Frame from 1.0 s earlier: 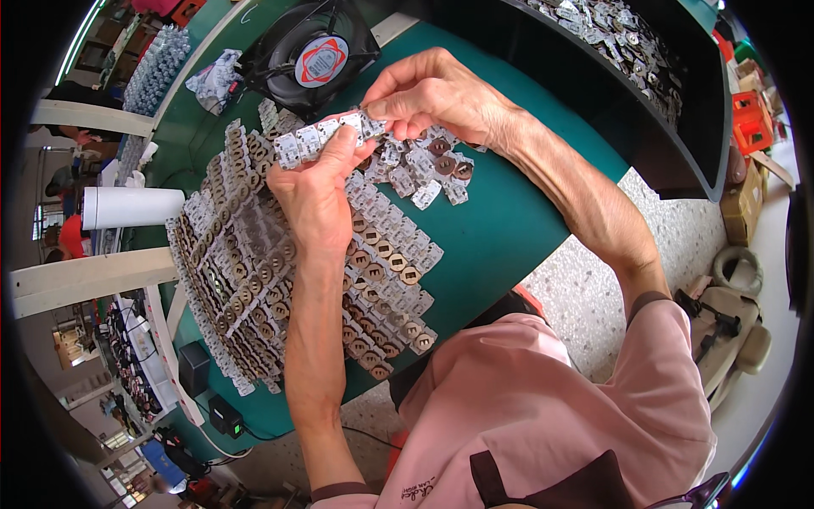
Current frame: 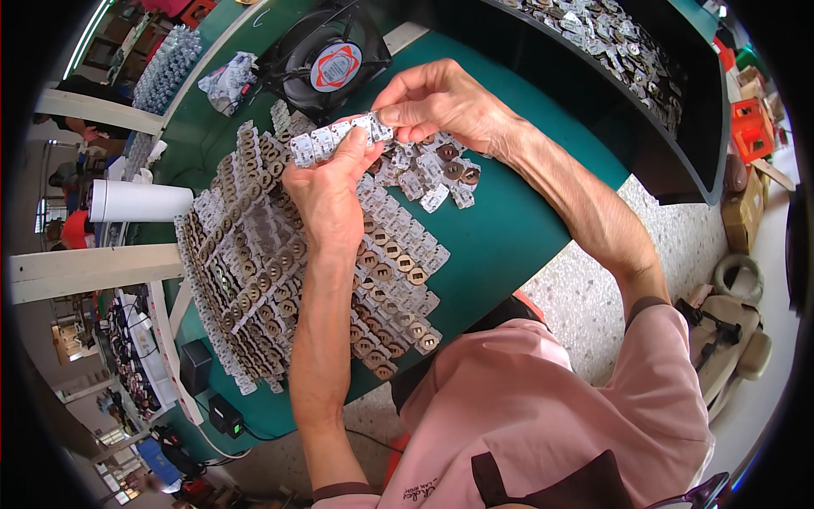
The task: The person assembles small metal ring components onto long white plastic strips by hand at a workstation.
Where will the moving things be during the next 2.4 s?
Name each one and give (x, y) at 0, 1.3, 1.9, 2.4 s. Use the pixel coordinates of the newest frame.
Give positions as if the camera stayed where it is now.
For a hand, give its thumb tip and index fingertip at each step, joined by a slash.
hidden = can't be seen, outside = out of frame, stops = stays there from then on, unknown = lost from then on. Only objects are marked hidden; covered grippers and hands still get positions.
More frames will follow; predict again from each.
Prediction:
white plastic strip with metal rings: (340, 137) (340, 138) (341, 146) (342, 154)
left hand: (356, 130)/(357, 121) (355, 127)/(356, 117) (365, 141)/(351, 124) (371, 148)/(354, 126)
right hand: (381, 118)/(379, 116) (384, 117)/(381, 114) (396, 110)/(386, 108) (389, 113)/(387, 114)

